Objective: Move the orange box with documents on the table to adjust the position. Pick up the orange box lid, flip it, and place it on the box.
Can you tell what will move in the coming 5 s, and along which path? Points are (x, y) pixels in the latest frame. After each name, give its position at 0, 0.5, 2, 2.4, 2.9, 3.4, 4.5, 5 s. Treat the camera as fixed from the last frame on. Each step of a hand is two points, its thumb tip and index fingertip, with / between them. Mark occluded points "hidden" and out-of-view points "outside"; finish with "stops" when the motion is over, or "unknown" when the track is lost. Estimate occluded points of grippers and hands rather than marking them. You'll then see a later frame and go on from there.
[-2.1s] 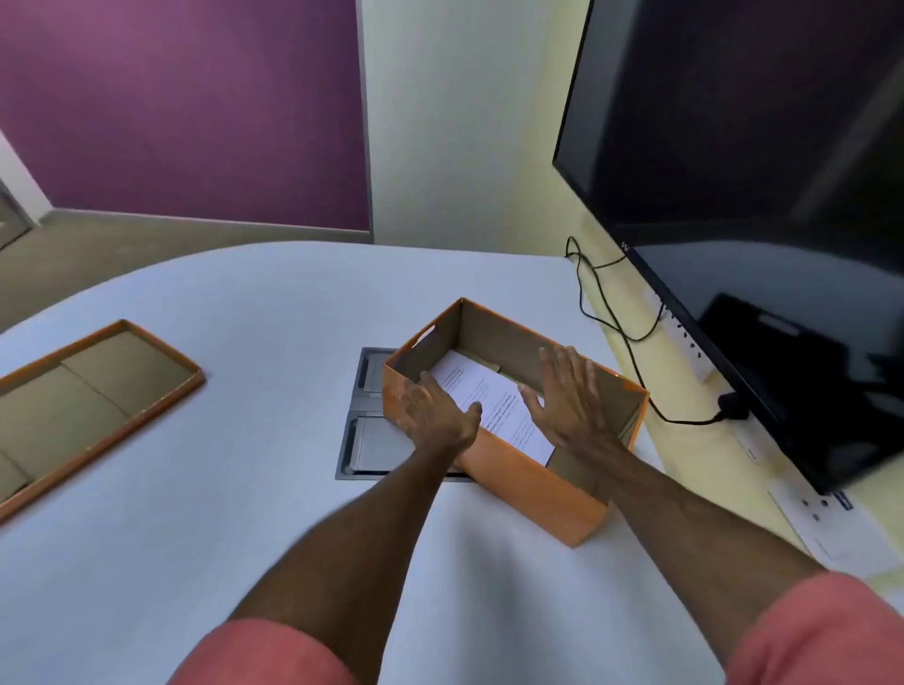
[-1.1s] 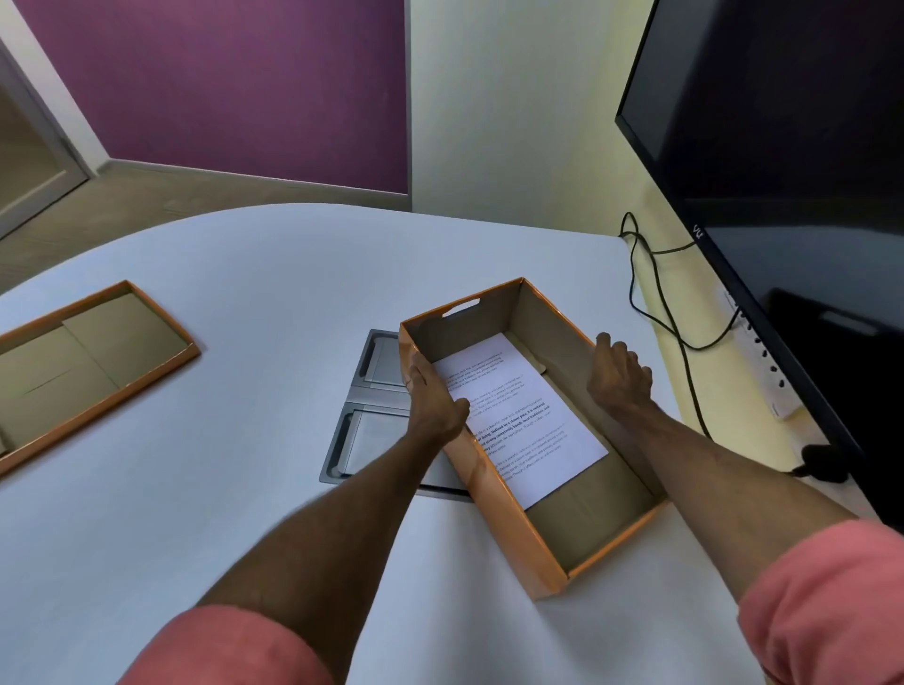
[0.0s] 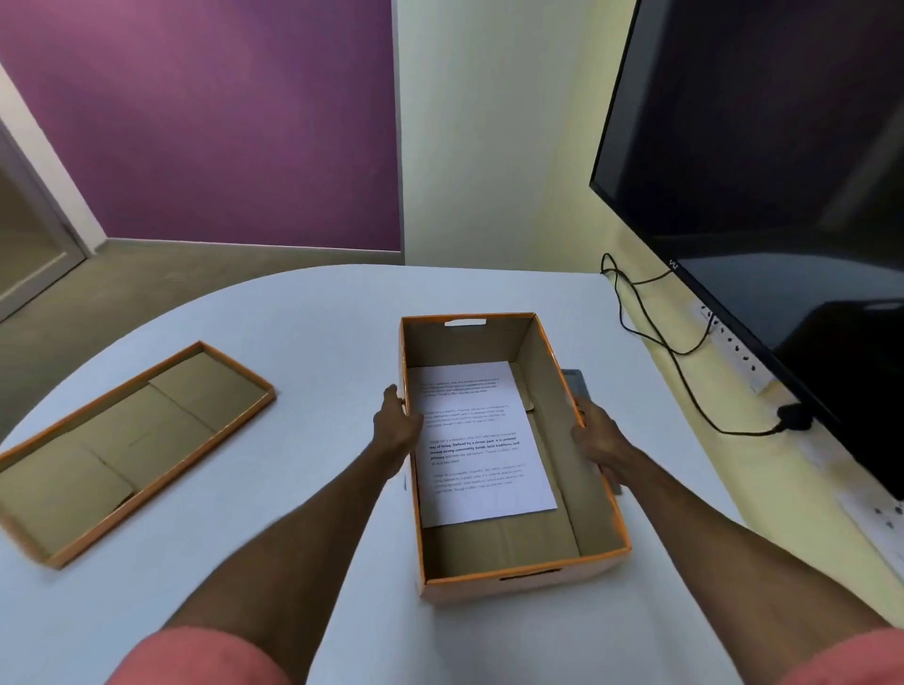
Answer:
orange cardboard box with documents: (501, 452) (445, 543) (463, 510) stops
orange box lid: (127, 445) (127, 445) (127, 445) (127, 445) (127, 445) (158, 444) (200, 461) (207, 462)
left hand: (419, 414)/(392, 389) (328, 513)/(323, 472) (306, 516)/(284, 468) (193, 477)/(183, 426) (58, 444)/(57, 402) (97, 483)/(102, 446) (96, 448)/(83, 421) (88, 445)/(80, 448)
right hand: (577, 433)/(565, 407) (523, 537)/(520, 497) (431, 488)/(468, 454) (270, 448)/(317, 398) (114, 419)/(170, 379) (119, 462)/(163, 432) (201, 453)/(235, 425) (217, 463)/(231, 453)

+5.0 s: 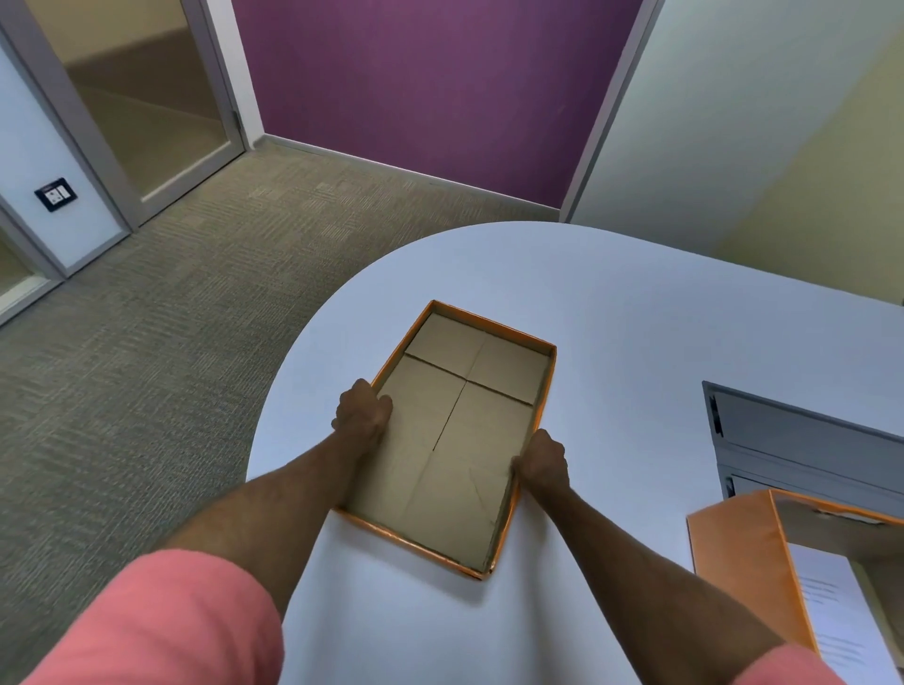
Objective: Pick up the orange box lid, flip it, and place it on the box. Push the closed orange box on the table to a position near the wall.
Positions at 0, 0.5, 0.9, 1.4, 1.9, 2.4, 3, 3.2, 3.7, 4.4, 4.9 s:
orange box lid: (452, 431) (518, 392) (661, 402) outside outside outside outside outside outside outside outside
left hand: (385, 399)/(371, 397) (424, 378)/(423, 364) (567, 366)/(580, 337) outside outside outside/(875, 445) outside/(843, 447) outside/(846, 480) outside/(795, 556) outside/(808, 590) outside/(825, 646)
right hand: (525, 459)/(533, 450) (628, 422)/(622, 408) (786, 447)/(779, 425) outside outside outside outside outside outside outside outside

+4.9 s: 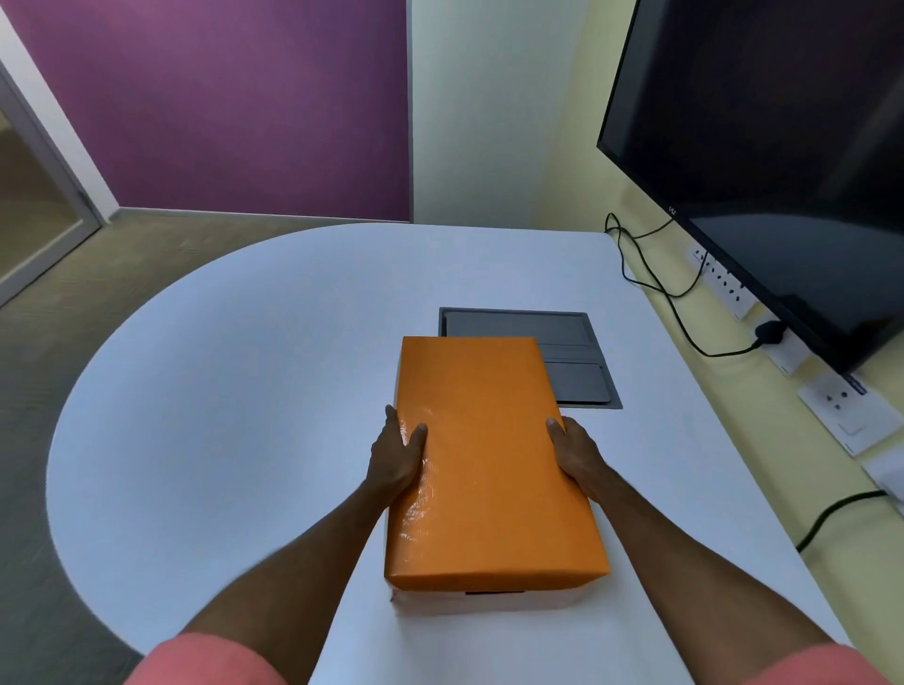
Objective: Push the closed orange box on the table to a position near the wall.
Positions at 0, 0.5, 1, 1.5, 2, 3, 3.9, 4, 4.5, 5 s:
orange cardboard box with documents: (490, 600) (490, 600) (490, 600) (490, 600) hidden hidden (474, 577) (491, 565) (635, 559) (741, 619)
orange box lid: (486, 459) (485, 460) (481, 465) (483, 466) (484, 457) (484, 465) (491, 438) (508, 429) (621, 423) (703, 474)
left hand: (427, 422)/(393, 403) (427, 452)/(392, 433) (427, 463)/(397, 444) (427, 435)/(388, 409) (450, 401)/(418, 371) (442, 437)/(405, 399) (459, 410)/(418, 364) (474, 400)/(432, 354) (596, 401)/(540, 360) (680, 451)/(613, 409)
right hand: (551, 418)/(554, 420) (541, 455)/(568, 446) (537, 466)/(565, 454) (525, 440)/(560, 422) (497, 388)/(524, 362) (513, 430)/(537, 396) (515, 415)/(557, 383) (531, 407)/(572, 375) (650, 406)/(678, 372) (729, 454)/(745, 416)

